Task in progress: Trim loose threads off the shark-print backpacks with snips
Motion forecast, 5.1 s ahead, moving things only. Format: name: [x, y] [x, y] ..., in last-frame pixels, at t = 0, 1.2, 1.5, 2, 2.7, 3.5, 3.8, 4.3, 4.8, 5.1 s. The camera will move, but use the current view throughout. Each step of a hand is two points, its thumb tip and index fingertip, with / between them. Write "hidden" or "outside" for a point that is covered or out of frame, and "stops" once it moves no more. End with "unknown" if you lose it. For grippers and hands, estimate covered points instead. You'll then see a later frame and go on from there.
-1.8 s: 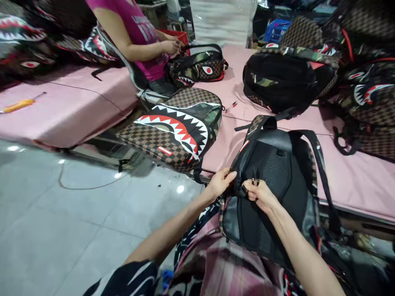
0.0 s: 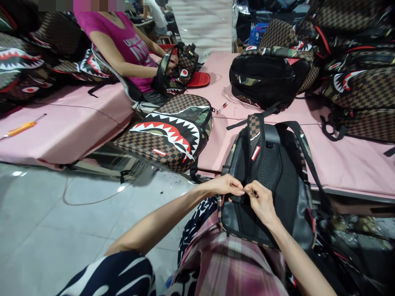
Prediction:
checkered shark-print backpack: [268, 183] [269, 185] [268, 185] [269, 184] [268, 185] [273, 188] [271, 187] [269, 185] [265, 185] [263, 186]
black thread snips: [255, 193] [255, 203] [253, 203] [255, 199] [252, 195] [283, 218] [282, 207] [277, 201] [263, 186] [256, 183]
left hand: [246, 195]/[243, 197] [249, 199]/[246, 201] [249, 199]/[246, 201] [247, 194]/[241, 197] [244, 194]/[237, 197] [244, 208]/[238, 210] [229, 209]/[227, 214] [209, 178]/[210, 181] [220, 182]/[220, 182] [208, 161]/[211, 161]
right hand: [250, 189]/[246, 195] [259, 205]/[259, 204] [257, 206]/[257, 203] [260, 202]/[258, 200] [255, 196]/[253, 195] [260, 211]/[258, 223] [268, 204]/[264, 210] [262, 197]/[260, 204] [250, 185]/[248, 189] [243, 181]/[240, 184]

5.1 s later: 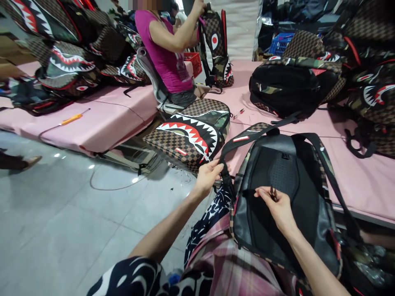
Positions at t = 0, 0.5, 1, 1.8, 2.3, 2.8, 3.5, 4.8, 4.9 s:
checkered shark-print backpack: [281, 199] [285, 200] [281, 201] [280, 192] [285, 197] [281, 197] [281, 197] [284, 164] [278, 182]
black thread snips: [273, 194] [251, 185] [299, 184] [296, 179] [300, 192] [297, 191] [292, 166] hidden hidden
left hand: [227, 166]/[229, 167] [237, 166]/[238, 168] [224, 160]/[219, 153] [286, 157]/[275, 154] [283, 170]/[285, 162] [290, 169]/[288, 172] [280, 166]/[283, 162] [274, 176]/[276, 177] [269, 196]/[273, 193]
right hand: [260, 191]/[256, 193] [238, 190]/[244, 188] [288, 178]/[282, 180] [298, 168]/[299, 174] [298, 180]/[297, 184] [296, 181]/[296, 184] [294, 166]/[293, 164] unknown

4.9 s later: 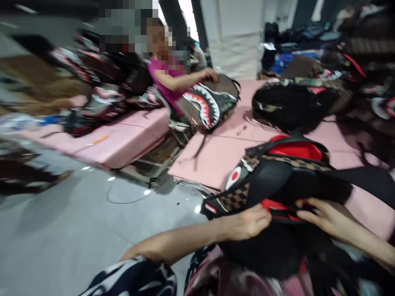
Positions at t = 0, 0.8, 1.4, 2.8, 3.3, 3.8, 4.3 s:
checkered shark-print backpack: [275, 206] [278, 198] [279, 206] [280, 206] [279, 202] [277, 205] [265, 191]
black thread snips: hidden [280, 219] [283, 217] [290, 215] [288, 209] [315, 187] [300, 199]
left hand: [265, 222]/[271, 218] [260, 233]/[269, 229] [272, 214]/[281, 217] [276, 201]/[274, 211] [273, 196]/[273, 205] [273, 203]/[284, 193] [235, 159]/[240, 155]

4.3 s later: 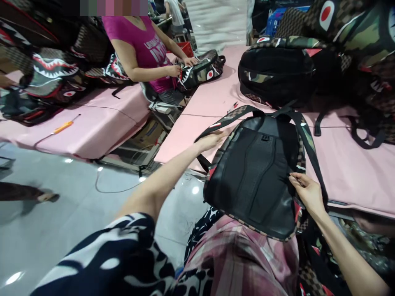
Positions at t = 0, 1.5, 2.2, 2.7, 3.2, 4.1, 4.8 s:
checkered shark-print backpack: [258, 173] [280, 185] [270, 185] [266, 182] [263, 190] [256, 186] [255, 186]
black thread snips: [293, 178] [246, 246] [289, 249] [323, 251] [318, 255] [255, 191] [233, 176]
left hand: [226, 141]/[231, 137] [254, 227]/[259, 214] [219, 220]/[228, 209] [235, 183]/[230, 173] [236, 215]/[236, 220] [225, 173]/[226, 175] [223, 172]/[225, 174]
right hand: [289, 178]/[289, 175] [258, 241]/[259, 228] [328, 262]/[323, 257] [309, 234]/[307, 230] [306, 243]/[306, 238] [251, 189]/[253, 182] [234, 176]/[236, 177]

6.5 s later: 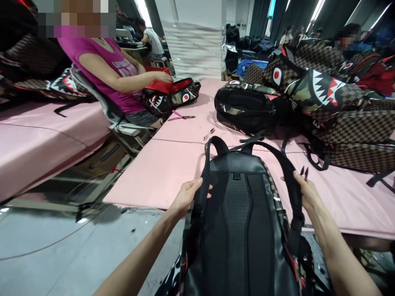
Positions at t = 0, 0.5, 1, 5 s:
checkered shark-print backpack: [239, 226] [237, 222] [239, 220] [124, 176]
left hand: [204, 178]/[210, 187] [196, 180]/[203, 187] [188, 182]/[199, 188] unknown

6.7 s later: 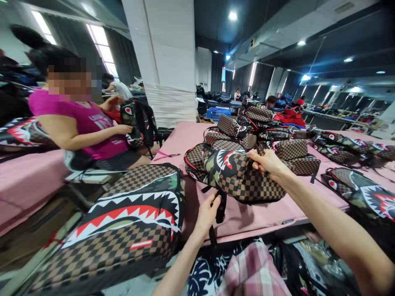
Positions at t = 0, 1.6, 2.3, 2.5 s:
black thread snips: [260, 151] [267, 218] [271, 240] [260, 233]
checkered shark-print backpack: [241, 174] [230, 195] [246, 251] [244, 249]
left hand: [221, 196]/[220, 190] [207, 223]/[198, 215] [222, 272]/[215, 254] [242, 240]/[243, 228]
right hand: [246, 152]/[249, 158] [263, 214]/[259, 213] [273, 241]/[266, 232] [263, 231]/[255, 228]

